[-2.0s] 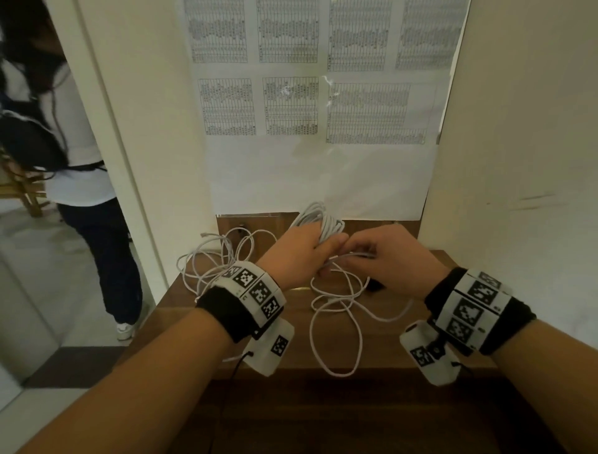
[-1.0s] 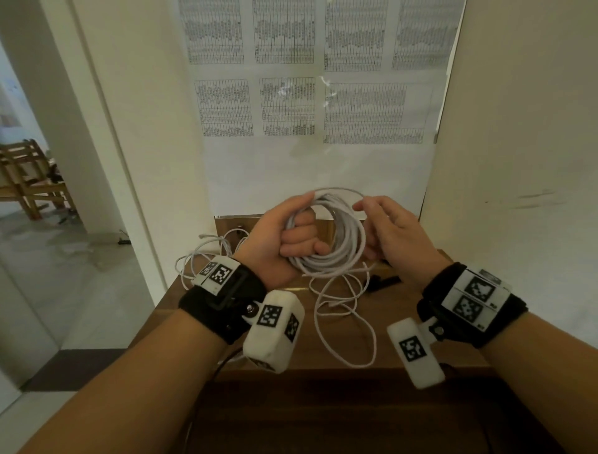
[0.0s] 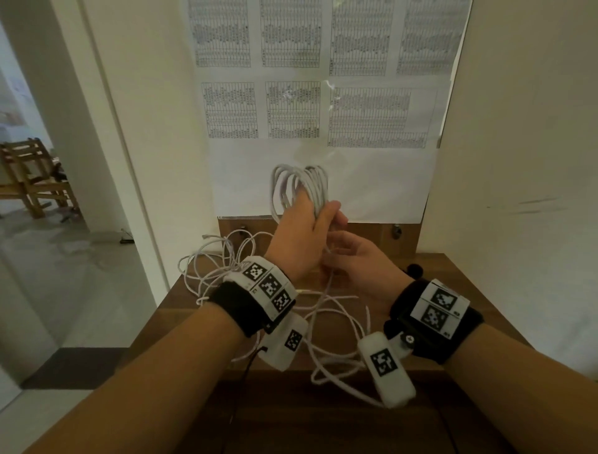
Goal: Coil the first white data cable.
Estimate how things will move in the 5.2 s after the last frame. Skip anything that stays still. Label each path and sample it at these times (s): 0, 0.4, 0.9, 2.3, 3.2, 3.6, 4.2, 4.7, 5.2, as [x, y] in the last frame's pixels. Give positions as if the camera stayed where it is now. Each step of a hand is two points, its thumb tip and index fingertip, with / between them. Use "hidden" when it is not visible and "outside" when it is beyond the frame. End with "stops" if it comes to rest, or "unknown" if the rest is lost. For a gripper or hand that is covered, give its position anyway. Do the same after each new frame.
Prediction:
white data cable: [301, 195] [303, 209] [293, 199] [303, 218] [306, 219] [290, 227] [315, 217] [309, 216] [344, 261]
left hand: [333, 200]/[331, 207] [335, 228]/[319, 215] [326, 213]/[309, 197] [276, 178]/[274, 209] [343, 239]/[327, 229] [304, 202]/[295, 231] [295, 183]/[291, 202] [316, 205]/[328, 206] [334, 224]/[342, 247]
right hand: [320, 257]/[313, 239] [320, 289]/[322, 263] [298, 292]/[309, 278] [395, 208]/[387, 210] [328, 265]/[334, 252] [364, 274]/[354, 264] [346, 248]/[341, 261] [314, 265]/[318, 278] [336, 248]/[365, 238]

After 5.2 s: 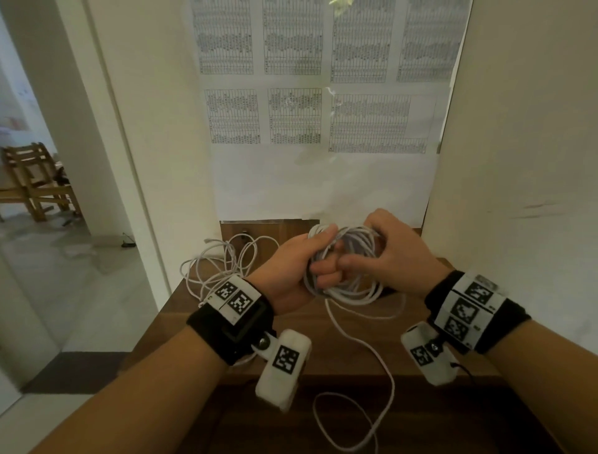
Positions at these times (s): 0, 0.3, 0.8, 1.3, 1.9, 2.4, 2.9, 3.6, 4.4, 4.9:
white data cable: [346, 265] [341, 268] [337, 254] [298, 195] [318, 201] [305, 221] [333, 264] [327, 264] [315, 200] [323, 258]
left hand: [336, 228]/[344, 251] [341, 225]/[336, 249] [328, 213]/[319, 236] [274, 166]/[273, 186] [354, 222]/[337, 227] [332, 233]/[321, 249] [321, 217]/[317, 248] [316, 219]/[301, 247] [304, 174]/[306, 203] [324, 232]/[330, 258]
right hand: [338, 252]/[366, 242] [337, 255]/[328, 245] [330, 227]/[326, 232] [336, 261]/[329, 264] [327, 264]/[315, 263] [331, 253]/[344, 248] [328, 259]/[324, 222] [319, 242]/[326, 233] [301, 294]/[298, 274] [344, 236]/[344, 257]

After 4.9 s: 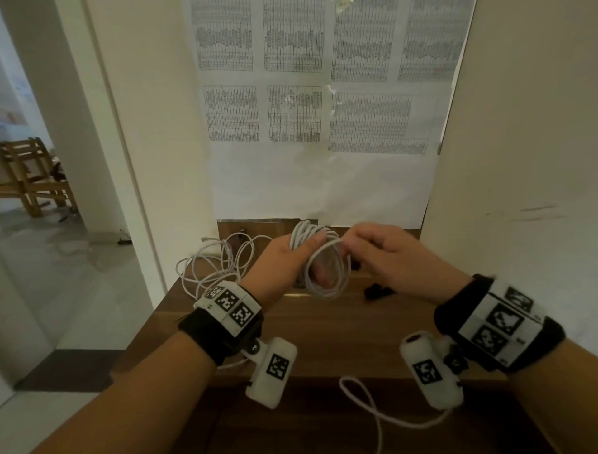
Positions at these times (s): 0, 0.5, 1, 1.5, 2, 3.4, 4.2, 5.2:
white data cable: [320, 259] [337, 258] [333, 264] [316, 227] [287, 208] [311, 263] [279, 217] [280, 226]
left hand: [323, 233]/[328, 259] [323, 212]/[327, 240] [332, 233]/[327, 253] [297, 191]/[292, 221] [301, 190]/[303, 221] [300, 222]/[291, 251] [247, 189]/[251, 216] [253, 193]/[269, 215]
right hand: [343, 237]/[343, 259] [338, 210]/[344, 218] [326, 221]/[327, 244] [356, 218]/[321, 250] [325, 275]/[314, 251] [354, 265]/[341, 239] [347, 263]/[348, 257] [341, 270]/[335, 280]

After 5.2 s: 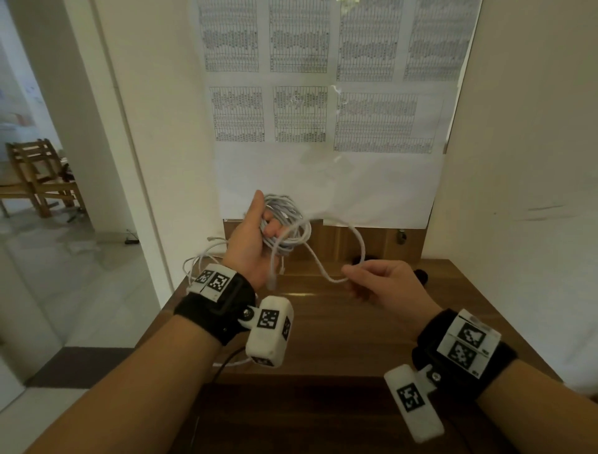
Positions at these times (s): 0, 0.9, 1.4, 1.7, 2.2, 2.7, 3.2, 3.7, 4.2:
white data cable: [286, 226] [333, 282] [322, 251] [322, 243] [322, 242] [323, 247] [336, 268] [336, 281] [320, 293]
left hand: [259, 193]/[275, 215] [335, 244]/[323, 275] [299, 207]/[300, 246] [295, 208]/[297, 240] [300, 209]/[331, 227] [314, 216]/[317, 243] [327, 236]/[340, 246] [322, 252]/[333, 261] [310, 264]/[318, 269]
right hand: [347, 269]/[341, 279] [341, 220]/[358, 239] [351, 245]/[353, 242] [357, 244]/[349, 241] [340, 251]/[349, 244] [324, 269]/[341, 260] [339, 230]/[332, 248] [344, 255]/[347, 265] [378, 284]/[377, 285]

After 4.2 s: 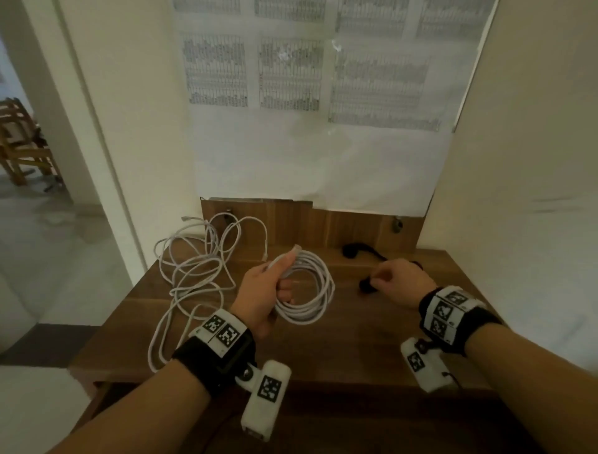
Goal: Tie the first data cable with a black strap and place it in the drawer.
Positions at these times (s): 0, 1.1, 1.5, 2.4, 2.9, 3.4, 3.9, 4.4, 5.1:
white data cable: [304, 286] [309, 279] [314, 254] [288, 218] [268, 228] [308, 273] [312, 287] [287, 287] [304, 291]
black strap: [369, 285] [371, 231] [334, 291] [329, 255] [331, 273] [334, 296] [361, 322] [383, 276] [364, 270]
black strap: [369, 251] [366, 265] [338, 310] [353, 327] [363, 283] [363, 289] [364, 297] [365, 307] [365, 307]
left hand: [293, 253]/[303, 258] [295, 248]/[307, 253] [297, 224]/[336, 240] [265, 196]/[288, 204] [247, 206]/[266, 216] [297, 236]/[319, 245] [297, 246]/[322, 254] [277, 244]/[298, 254] [298, 251]/[314, 263]
right hand: [370, 276]/[368, 276] [391, 204]/[383, 202] [339, 219]/[332, 218] [335, 251]/[332, 274] [358, 239]/[362, 257] [319, 238]/[308, 249] [328, 245]/[323, 258] [358, 242]/[361, 256] [342, 252]/[338, 261]

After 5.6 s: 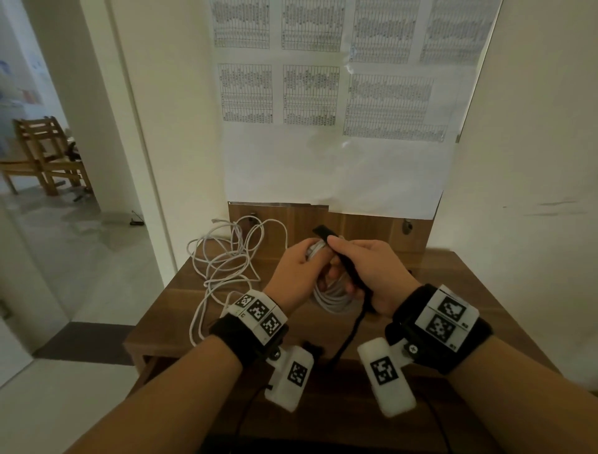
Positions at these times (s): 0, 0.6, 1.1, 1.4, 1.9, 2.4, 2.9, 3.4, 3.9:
white data cable: [331, 281] [327, 273] [320, 242] [329, 262] [337, 284] [338, 305] [335, 313] [334, 306] [337, 295]
black strap: [360, 286] [348, 287] [335, 275] [328, 291] [329, 283] [339, 299] [338, 297] [335, 296] [338, 288]
left hand: [332, 242]/[334, 253] [313, 223]/[318, 251] [293, 202]/[302, 219] [314, 215]/[320, 234] [337, 231]/[334, 256] [347, 254]/[346, 269] [337, 264]/[346, 275] [332, 257]/[337, 278] [317, 256]/[325, 267]
right hand: [329, 235]/[330, 259] [319, 248]/[311, 271] [331, 270]/[328, 295] [322, 315]/[326, 323] [343, 278]/[350, 289] [344, 255]/[344, 251] [340, 235]/[335, 225] [339, 254]/[337, 257] [327, 253]/[321, 251]

